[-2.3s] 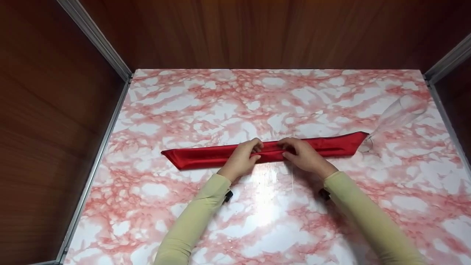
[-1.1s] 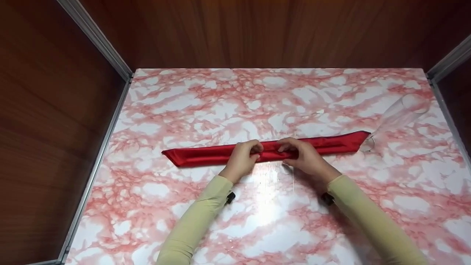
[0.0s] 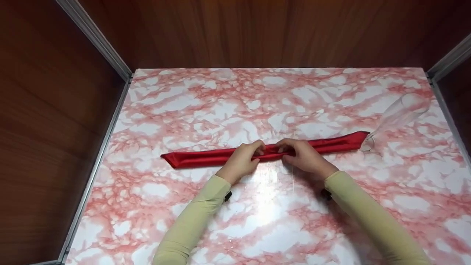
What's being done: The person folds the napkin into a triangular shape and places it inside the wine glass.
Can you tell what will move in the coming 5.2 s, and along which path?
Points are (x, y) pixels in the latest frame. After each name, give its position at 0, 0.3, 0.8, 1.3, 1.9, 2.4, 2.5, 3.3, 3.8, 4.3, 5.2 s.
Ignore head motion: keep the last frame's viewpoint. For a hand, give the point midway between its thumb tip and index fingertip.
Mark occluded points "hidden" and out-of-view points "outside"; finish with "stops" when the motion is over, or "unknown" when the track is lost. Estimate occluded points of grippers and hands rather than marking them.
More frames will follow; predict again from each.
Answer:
red satin napkin: (270, 152) (269, 158) (270, 157) (270, 156) (269, 157) (269, 157) (270, 157) (273, 159) (274, 158) (276, 157) (277, 141)
left hand: (265, 152) (265, 154) (264, 147) (262, 146) (265, 147) (269, 148) (271, 148) (275, 150) (274, 150) (276, 150) (278, 137)
right hand: (282, 149) (282, 154) (283, 150) (288, 149) (283, 154) (280, 161) (280, 161) (284, 156) (283, 148) (282, 149) (285, 137)

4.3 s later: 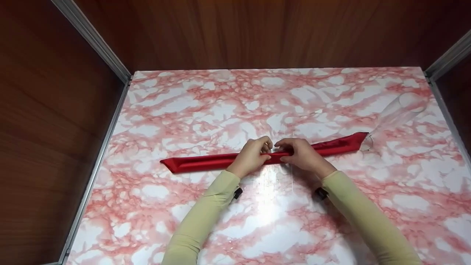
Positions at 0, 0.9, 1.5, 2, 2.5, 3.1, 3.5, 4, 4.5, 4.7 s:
red satin napkin: (274, 158) (275, 141) (277, 135) (279, 128) (281, 125) (276, 146) (276, 147) (282, 142) (285, 138) (284, 138)
left hand: (275, 150) (276, 137) (277, 131) (279, 127) (277, 124) (284, 129) (287, 127) (293, 114) (296, 110) (296, 110)
right hand: (281, 150) (283, 137) (283, 131) (289, 122) (295, 115) (298, 113) (299, 110) (300, 104) (305, 101) (304, 104)

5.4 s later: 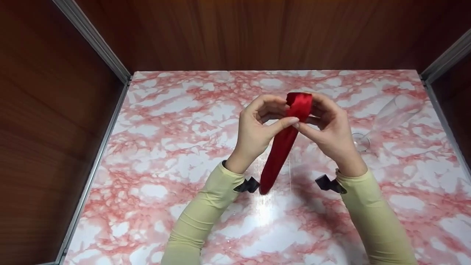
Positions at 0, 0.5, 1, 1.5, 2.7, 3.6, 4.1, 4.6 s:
red satin napkin: (285, 138) (285, 139) (285, 141) (285, 143) (282, 132) (282, 127) stops
left hand: (294, 108) (291, 115) (291, 123) (293, 122) (291, 111) (286, 110) stops
right hand: (300, 108) (301, 109) (301, 110) (302, 108) (284, 122) (280, 154) (283, 154) (286, 153)

